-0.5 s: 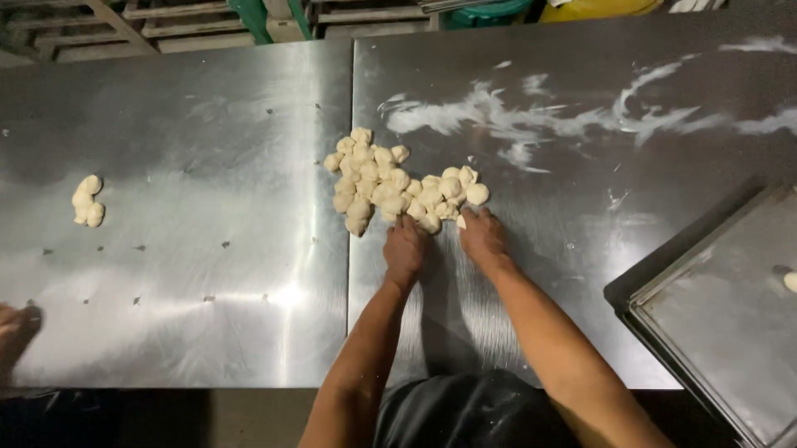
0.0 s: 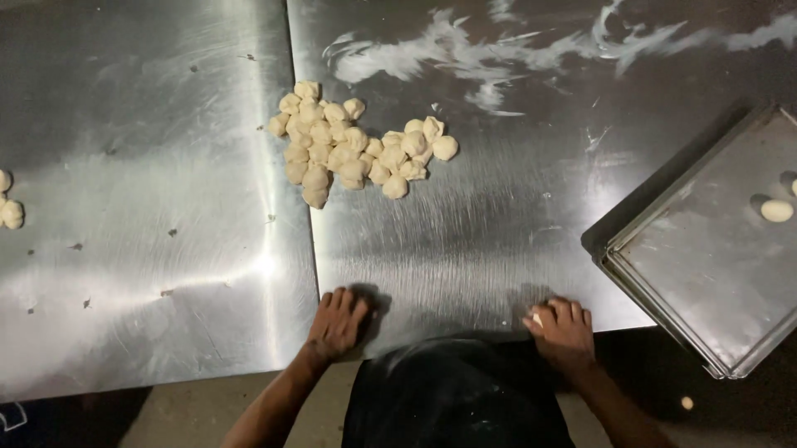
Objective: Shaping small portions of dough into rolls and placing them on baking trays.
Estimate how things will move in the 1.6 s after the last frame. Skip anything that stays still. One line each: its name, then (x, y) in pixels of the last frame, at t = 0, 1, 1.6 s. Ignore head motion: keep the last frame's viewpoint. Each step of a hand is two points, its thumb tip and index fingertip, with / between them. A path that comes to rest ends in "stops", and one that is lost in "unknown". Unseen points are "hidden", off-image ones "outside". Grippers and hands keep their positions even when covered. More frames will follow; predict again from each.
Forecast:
small dough piece: (537, 319) (544, 283) (489, 221)
left hand: (369, 317)/(368, 302) (381, 295)/(377, 286) (461, 259)/(465, 248)
right hand: (525, 322)/(534, 308) (537, 284)/(541, 280) (490, 231)/(490, 215)

